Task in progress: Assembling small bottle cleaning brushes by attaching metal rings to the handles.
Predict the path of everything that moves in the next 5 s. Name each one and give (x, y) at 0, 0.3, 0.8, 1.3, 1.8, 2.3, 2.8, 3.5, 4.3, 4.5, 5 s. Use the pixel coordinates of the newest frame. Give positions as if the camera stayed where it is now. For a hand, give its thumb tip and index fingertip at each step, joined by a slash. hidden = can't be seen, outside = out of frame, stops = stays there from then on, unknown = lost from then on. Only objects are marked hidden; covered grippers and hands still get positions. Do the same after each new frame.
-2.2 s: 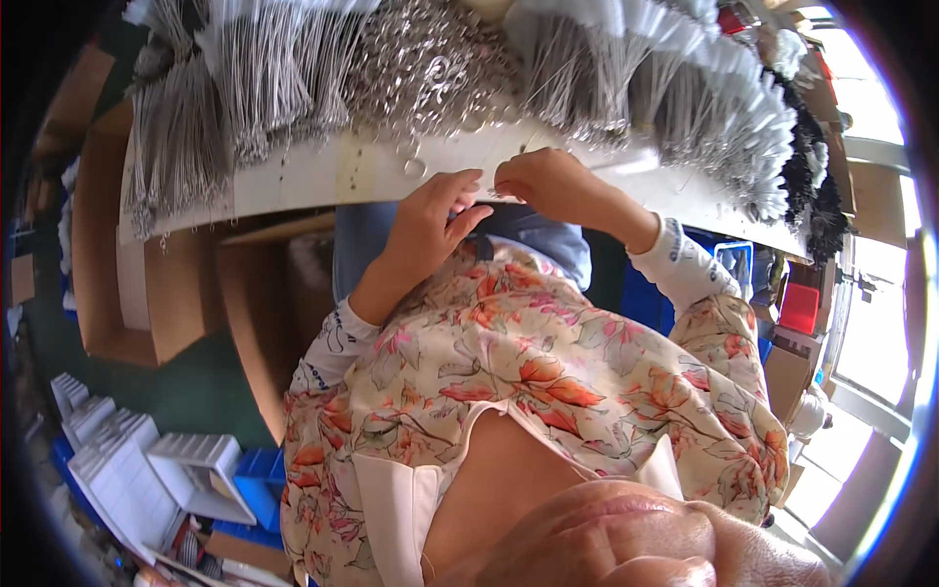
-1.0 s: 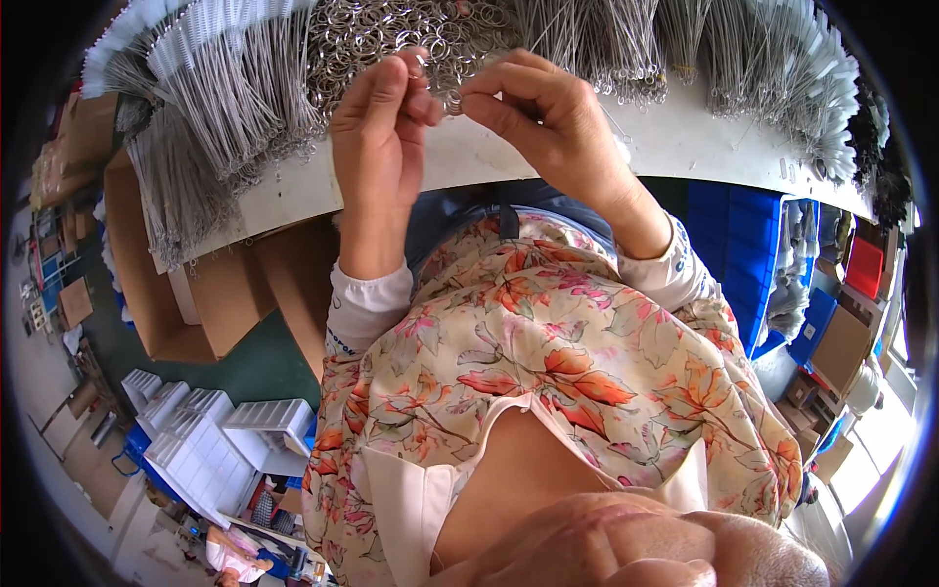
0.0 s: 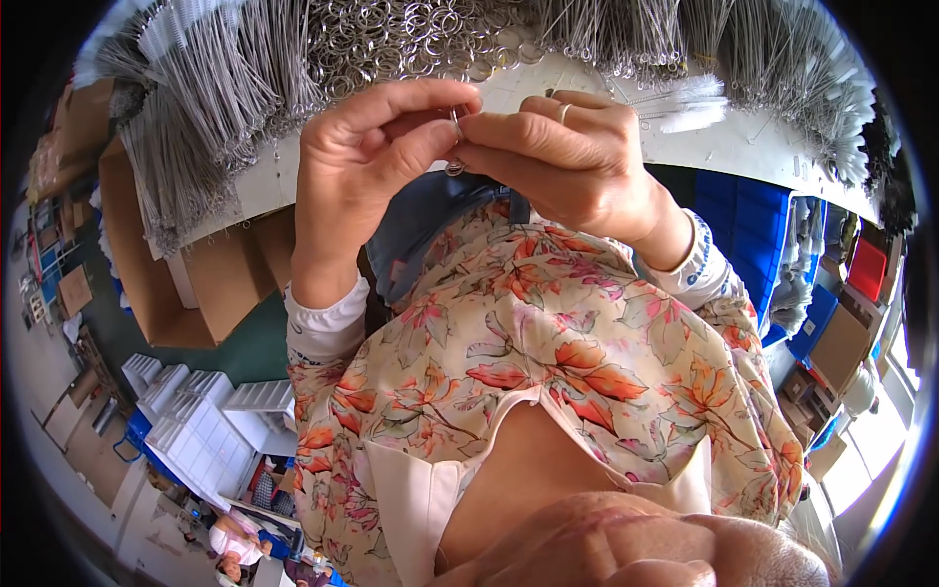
bunch of white-bristled wire brushes: (650, 107) (483, 112) (442, 122) (552, 107) stops
metal ring: (456, 126) (444, 114) (434, 103) (420, 137) stops
bunch of white-bristled wire brushes: hidden hidden hidden hidden hidden (153, 159) (107, 153) (116, 186) (576, 1) (728, 105) (730, 174)
small tangle of wire brushes: hidden hidden hidden hidden hidden hidden hidden hidden hidden (874, 216) (744, 222)
left hand: (441, 130)/(459, 86) (428, 134)/(410, 76) (407, 115)/(411, 56) (284, 13)/(272, 22) (136, 44)/(128, 40) (167, 154)/(172, 158) (115, 162)/(112, 150) (120, 191)/(138, 163) (597, 62)/(611, 71) (723, 133)/(725, 149) (730, 196)/(721, 213)
right hand: (505, 166)/(479, 149) (493, 133)/(481, 126) (462, 130)/(454, 120) (527, 6)/outside outside (806, 24)/(806, 30) unknown

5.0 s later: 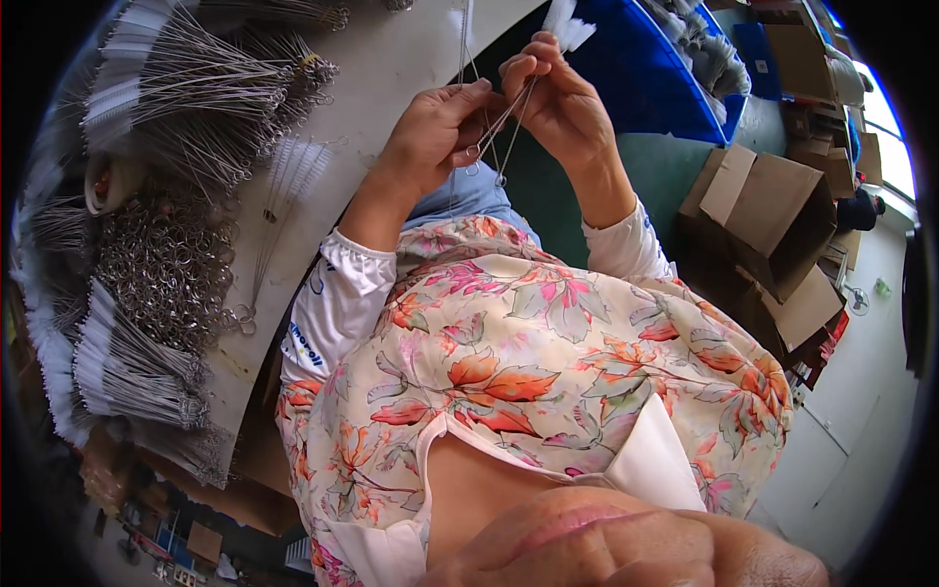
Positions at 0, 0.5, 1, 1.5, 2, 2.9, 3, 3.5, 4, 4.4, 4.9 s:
bunch of white-bristled wire brushes: (280, 217) (280, 217) (280, 217) (280, 217) (280, 217) (280, 217) (280, 217) (280, 217) (280, 217) (299, 200) (314, 205)
metal ring: (246, 326) (246, 326) (246, 326) (246, 326) (246, 326) (246, 326) (246, 326) (246, 326) (246, 326) (248, 315) (228, 350)
bunch of white-bristled wire brushes: (464, 66) (444, 88) (443, 117) (415, 127) (348, 101) (326, 271) (348, 229) (419, 124) (380, 272) (508, 22) (306, 313)
small tangle of wire brushes: (531, 85) (568, 67) (525, 38) outside hidden hidden hidden hidden hidden hidden hidden
left hand: (486, 84)/(501, 106) (471, 108)/(480, 128) (466, 156)/(479, 155) (440, 162)/(467, 151) (334, 148)/(384, 134) (295, 196)/(278, 191) (335, 186)/(306, 169) (351, 234)/(322, 210) (364, 293)/(344, 289) (256, 305)/(245, 310) (225, 354)/(216, 344)
right hand: (563, 42)/(555, 42) (616, 27)/(589, 27) outside outside unknown

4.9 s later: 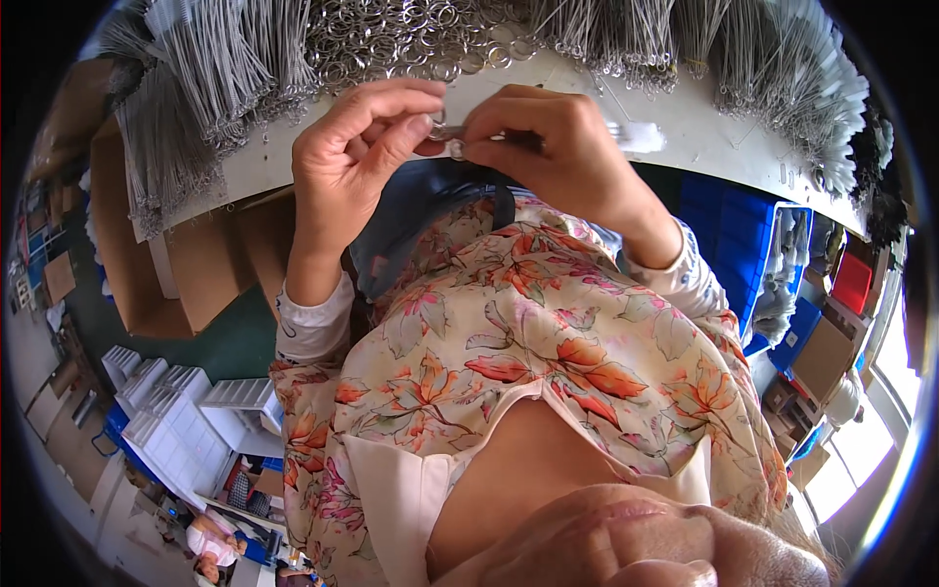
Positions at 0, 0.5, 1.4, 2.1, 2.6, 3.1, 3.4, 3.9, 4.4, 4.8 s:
bunch of white-bristled wire brushes: (605, 135) (503, 167) (460, 152) (421, 182) (414, 161) (395, 163) (332, 159) (290, 250) (352, 226) (356, 202)
metal ring: (439, 117) (453, 126) (442, 124) (392, 206) (367, 178) (343, 198) (278, 204) hidden hidden hidden
bunch of white-bristled wire brushes: (536, 183) (551, 184) (484, 160) (411, 199) (394, 184) (362, 200) (289, 215) (267, 281) (338, 236) (338, 211)
left hand: (418, 116)/(426, 98) (450, 142)/(457, 98) (420, 107)/(430, 88) (388, 184)/(397, 186) (356, 173)/(377, 156) (332, 193)/(344, 174) (251, 200)/(272, 184) (239, 253)/(251, 246) (363, 204)/(357, 195) (372, 177)/(370, 165)
right hand: (481, 150)/(477, 141) (512, 131)/(493, 137) (468, 130)/(454, 127) (421, 176)/(416, 180) (410, 181)/(402, 175) (368, 193)/(361, 184) (316, 210)/(313, 196) (384, 164)/(381, 156) (390, 157)/(388, 152) (427, 173)/(418, 174)

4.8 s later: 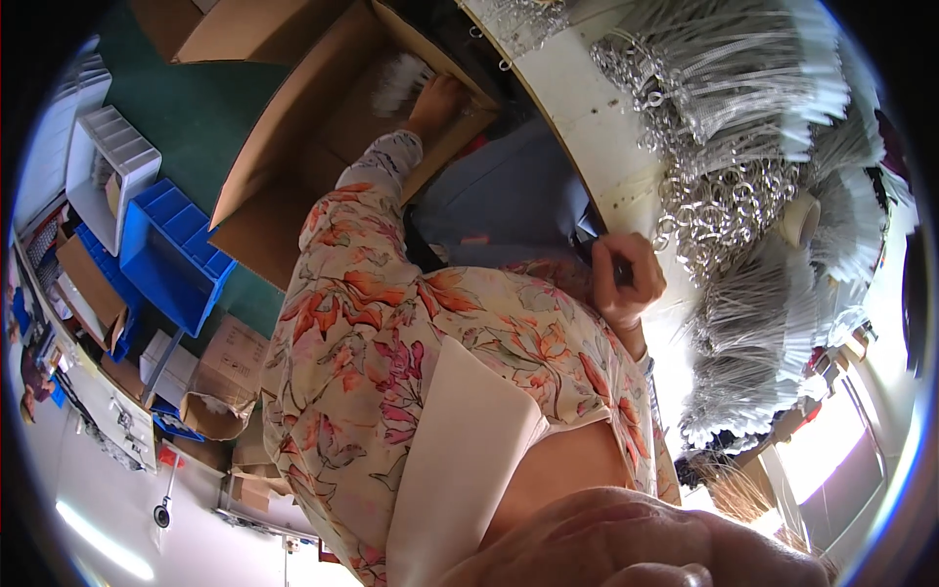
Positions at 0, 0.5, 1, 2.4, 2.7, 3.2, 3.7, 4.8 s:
bunch of white-bristled wire brushes: (402, 85) (390, 116) (368, 102) hidden hidden hidden hidden hidden
bunch of white-bristled wire brushes: (402, 85) (390, 116) (368, 102) hidden hidden hidden hidden hidden
left hand: (459, 100)/(469, 92) (450, 135)/(450, 118) (373, 120)/(377, 115) unknown
right hand: (602, 240)/(607, 241) (605, 322)/(615, 323) (624, 305)/(632, 305) (805, 341)/(809, 334) (830, 302)/(827, 294) (853, 254)/(847, 256) (819, 338)/(817, 339) (842, 318)/(842, 313)

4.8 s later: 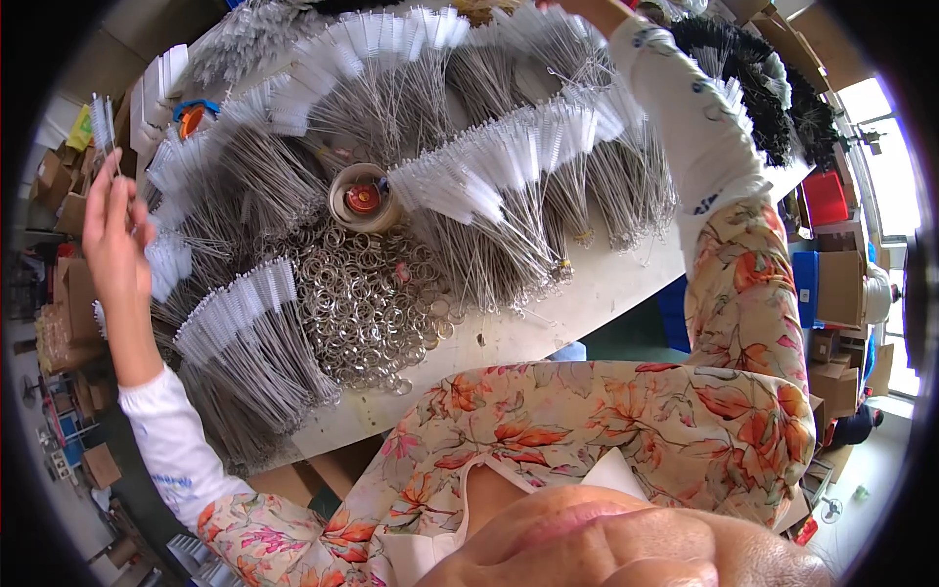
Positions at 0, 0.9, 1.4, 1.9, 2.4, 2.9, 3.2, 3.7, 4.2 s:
bunch of white-bristled wire brushes: (109, 154) (168, 395) (182, 390) (198, 381) (338, 327) (566, 284) (554, 336) (601, 313) (514, 352)
metal ring: hidden hidden hidden hidden hidden hidden hidden (449, 260) (401, 289)
left hand: (131, 162)/(135, 139) (189, 415)/(201, 399) (200, 413)/(215, 397) (228, 406)/(246, 391) (348, 314)/(328, 311) (464, 383)/(452, 370) (477, 395)/(466, 385) (445, 329)/(447, 321) (403, 352)/(401, 346)
right hand: outside (509, 47)/(526, 29) (521, 38)/(529, 30) outside (402, 295)/(366, 265) (513, 323)/(518, 318) (497, 374)/(497, 372) (520, 345)/(522, 343) (455, 371)/(450, 364)

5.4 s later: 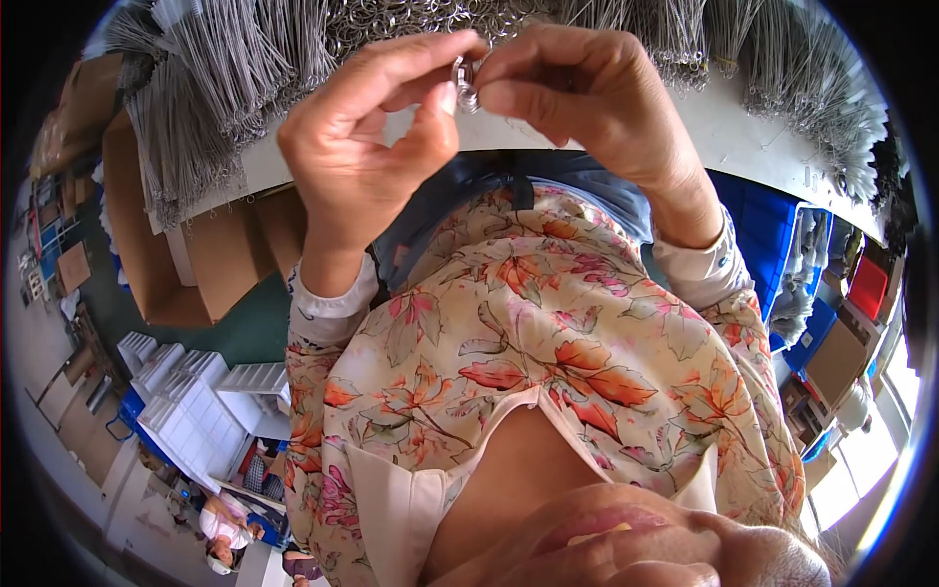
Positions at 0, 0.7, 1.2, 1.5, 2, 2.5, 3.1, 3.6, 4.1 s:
bunch of white-bristled wire brushes: (468, 97) (562, 89) (558, 96) (558, 96) (558, 96) (558, 96) (558, 96) (558, 96) hidden
metal ring: (461, 73) hidden hidden hidden (380, 129) hidden hidden hidden hidden
bunch of white-bristled wire brushes: hidden hidden hidden outside (150, 144) (104, 145) (97, 152) (435, 56) (509, 97)
left hand: (442, 85)/(458, 33) outside outside outside (174, 133)/(178, 140) (121, 148)/(123, 143) (116, 152)/(142, 120) (547, 4)/outside (558, 198)/outside
right hand: (492, 88)/(483, 84) (476, 105)/(466, 98) outside outside unknown

